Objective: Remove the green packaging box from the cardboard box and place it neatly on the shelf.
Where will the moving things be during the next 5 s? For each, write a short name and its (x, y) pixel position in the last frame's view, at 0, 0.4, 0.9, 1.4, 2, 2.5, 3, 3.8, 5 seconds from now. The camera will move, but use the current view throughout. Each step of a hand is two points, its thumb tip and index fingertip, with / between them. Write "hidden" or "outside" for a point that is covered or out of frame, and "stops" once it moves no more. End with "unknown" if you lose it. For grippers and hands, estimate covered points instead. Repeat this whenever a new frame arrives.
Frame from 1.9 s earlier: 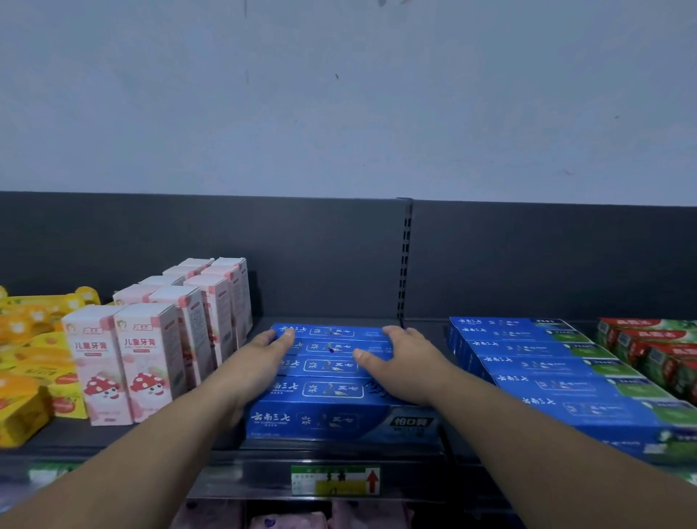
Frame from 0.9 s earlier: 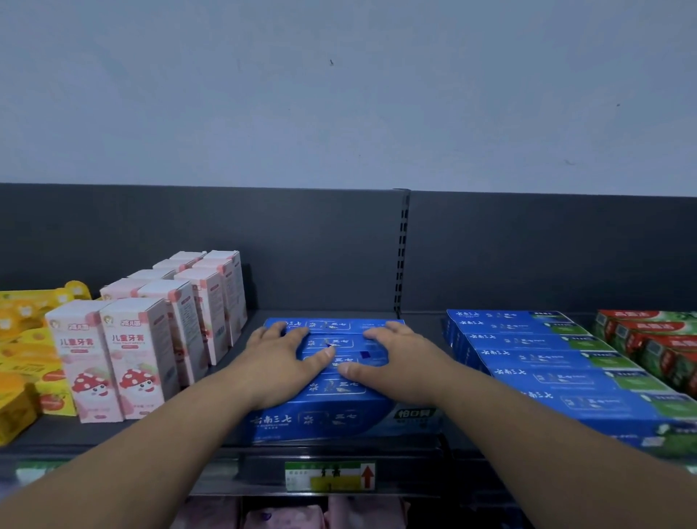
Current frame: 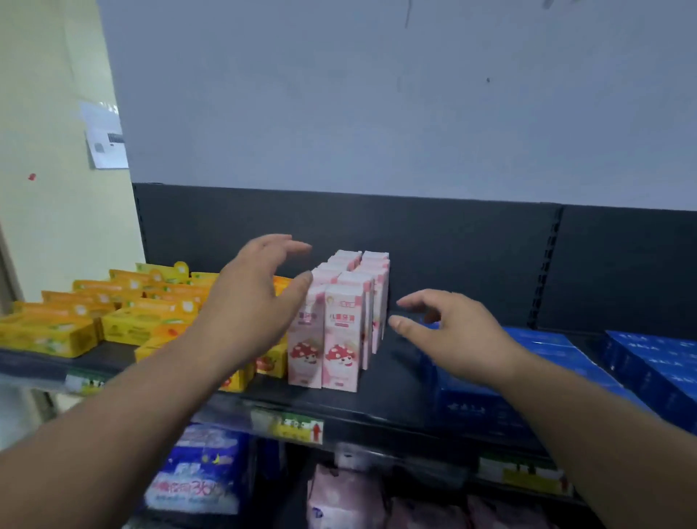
pink toothpaste box: (307, 340) (307, 340) (304, 335) (286, 343) stops
pink toothpaste box: (342, 338) (342, 338) (342, 338) (328, 348) stops
pink toothpaste box: (322, 278) (322, 278) (322, 278) (322, 278) (322, 278) (323, 282) (307, 282) (308, 284) (301, 281)
pink toothpaste box: (364, 311) (364, 311) (364, 311) (364, 311) (364, 311) (359, 285) (346, 287) (340, 287) (338, 286)
left hand: (310, 272)/(313, 243) (272, 301)/(286, 270) (304, 304)/(314, 281) (284, 312)/(296, 286) (285, 287)/(296, 273) (317, 280)/(326, 269) (299, 280)/(309, 273) (304, 276)/(314, 279) (289, 284)/(313, 276)
right hand: (390, 318)/(393, 304) (344, 312)/(367, 281) (333, 317)/(349, 289) (320, 321)/(334, 302) (306, 290)/(335, 290) (352, 295)/(363, 275) (346, 295)/(350, 289) (333, 273)/(322, 275) (339, 286)/(327, 276)

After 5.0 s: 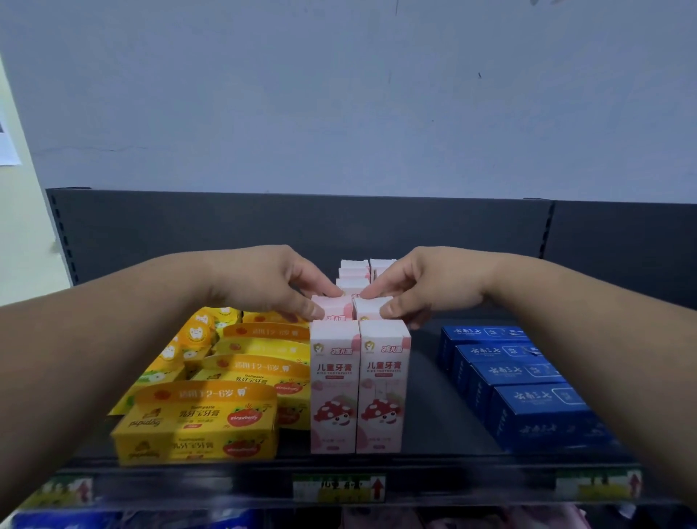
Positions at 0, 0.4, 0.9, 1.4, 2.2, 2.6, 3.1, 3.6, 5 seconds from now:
pink toothpaste box: (352, 286) (352, 286) (352, 286) (354, 291) (339, 297) stops
pink toothpaste box: hidden hidden (395, 290) (393, 292) (377, 297) stops
pink toothpaste box: hidden hidden (355, 274) (355, 274) (355, 274) (355, 274) (355, 274) (355, 274) (341, 287)
pink toothpaste box: hidden hidden hidden (385, 273) (385, 273) (385, 273) (385, 273) (385, 273) (384, 288)
left hand: (324, 315)/(347, 301) (337, 298)/(351, 303) (330, 273)/(341, 264) (352, 294)/(354, 283) (335, 297)/(349, 291) (337, 289)/(352, 288) (330, 300)/(354, 289) (334, 282)/(355, 282) (333, 283)/(342, 282)
right hand: (381, 311)/(359, 298) (382, 307)/(365, 304) (392, 276)/(384, 275) (397, 301)/(399, 283) (383, 287)/(372, 296) (384, 289)/(377, 302) (385, 292)/(369, 297) (387, 286)/(373, 297) (396, 295)/(380, 280)

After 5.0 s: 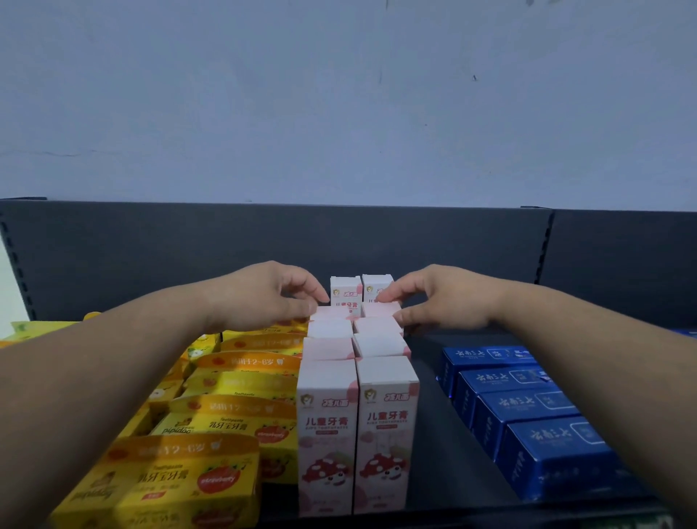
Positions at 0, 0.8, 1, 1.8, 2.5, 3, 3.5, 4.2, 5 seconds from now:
pink toothpaste box: (345, 291) (345, 291) (345, 291) (338, 291) (337, 298) (338, 298) (331, 301) hidden hidden
pink toothpaste box: (377, 287) (377, 287) (377, 287) (372, 291) (368, 298) (365, 296) (369, 300) hidden hidden
left hand: (323, 308)/(333, 306) (327, 291)/(338, 288) (330, 279)/(339, 267) (327, 303)/(337, 292) (343, 297)/(341, 297) (336, 284)/(332, 286) (289, 279)/(285, 277) outside/(32, 473) outside
right hand: (393, 318)/(375, 301) (414, 320)/(376, 296) (402, 285)/(385, 271) (381, 297)/(369, 290) (372, 295)/(356, 299) (370, 288)/(359, 288) (355, 274)/(354, 262) (105, 468)/(126, 388) outside/(19, 380)

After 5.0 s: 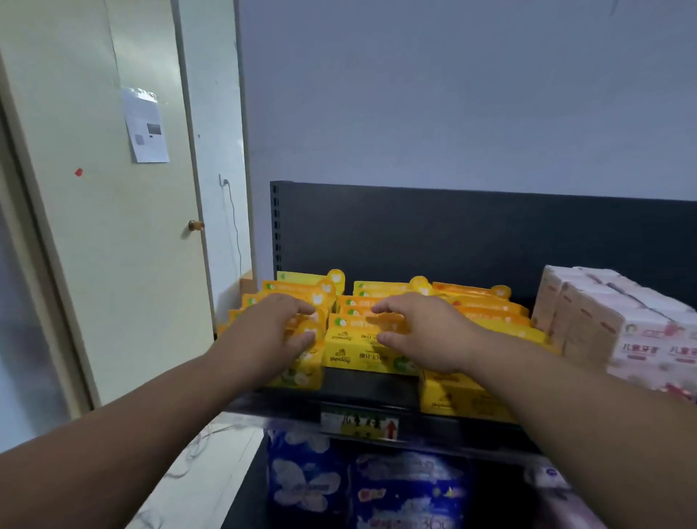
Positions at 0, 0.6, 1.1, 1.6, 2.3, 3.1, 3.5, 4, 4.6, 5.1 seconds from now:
yellow apple toothpaste box: (276, 309) (276, 309) (276, 309) (276, 309) (264, 309) stops
yellow apple toothpaste box: (307, 279) (307, 279) (307, 279) (307, 279) (307, 279) (307, 279) (307, 286) (294, 288) (285, 287) (285, 287)
left hand: (317, 328)/(317, 300) (278, 327)/(288, 335) (227, 302)/(243, 302) (224, 283)/(234, 293) (243, 295)/(243, 311) (266, 269)/(271, 288) (285, 263)/(290, 265) (264, 272)/(271, 280) (266, 275)/(267, 274) (369, 303)/(378, 288)
right hand: (374, 332)/(367, 302) (352, 324)/(345, 301) (311, 311)/(300, 301) (297, 274)/(294, 282) (285, 293)/(290, 305) (294, 264)/(295, 281) (333, 271)/(322, 263) (316, 285)/(307, 285) (302, 287)/(303, 273) (399, 320)/(399, 314)

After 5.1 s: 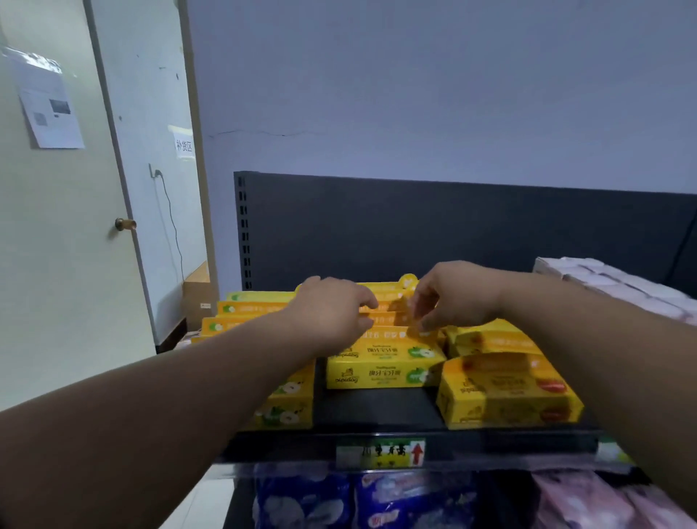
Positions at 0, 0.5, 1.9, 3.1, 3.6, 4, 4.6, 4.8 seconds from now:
yellow apple toothpaste box: (383, 360) (374, 365) (380, 400) stops
yellow apple toothpaste box: (383, 320) (383, 320) (379, 336) (380, 345) stops
yellow apple toothpaste box: hidden (394, 307) (394, 307) (391, 312) (386, 324) stops
left hand: (377, 311)/(381, 293) (385, 328)/(382, 328) (372, 315)/(376, 321) (376, 304)/(380, 289) (366, 314)/(375, 320) (363, 301)/(371, 283) (361, 304)/(364, 311) (371, 282)/(376, 277)
right hand: (412, 328)/(410, 321) (472, 374)/(464, 364) (414, 313)/(390, 315) (406, 302)/(392, 286) (401, 311)/(397, 316) (410, 297)/(392, 277) (391, 283)/(402, 299) (399, 278)/(393, 274)

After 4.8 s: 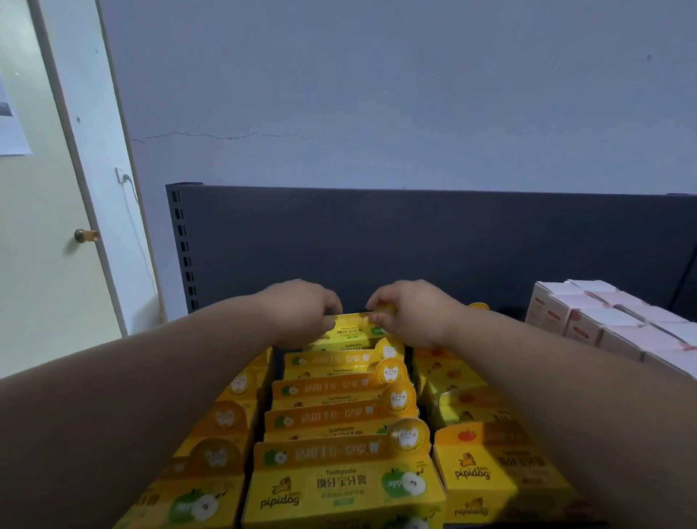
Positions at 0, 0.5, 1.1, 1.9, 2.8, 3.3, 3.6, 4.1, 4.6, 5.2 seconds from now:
yellow apple toothpaste box: (351, 329) (345, 337) (360, 351) (442, 401) (442, 401) (442, 401) (442, 401) (442, 401) hidden hidden
yellow strawberry toothpaste box: hidden hidden hidden (485, 412) (525, 420) (504, 420) stops
yellow strawberry toothpaste box: hidden hidden hidden (451, 368) (472, 374) (485, 377) (501, 370) (491, 380) (490, 388) (490, 388)
yellow strawberry toothpaste box: hidden hidden hidden hidden (573, 375) (573, 375) (573, 375) (573, 375) (573, 375) (486, 362)
left hand: (335, 321)/(343, 311) (299, 326)/(328, 331) (341, 344)/(347, 331) (362, 358)/(377, 346) (495, 399)/(491, 382) (474, 375)/(490, 349) (472, 365)/(497, 342) (458, 370)/(492, 347) (451, 330)/(462, 296) (419, 326)/(440, 329)
right hand: (369, 313)/(363, 306) (368, 309)/(363, 316) (385, 342)/(369, 325) (487, 382)/(454, 365) (504, 388)/(467, 379) (529, 399)/(472, 346) (522, 401)/(501, 339) (508, 400)/(488, 353) (511, 369)/(467, 311) (470, 342)/(451, 343)

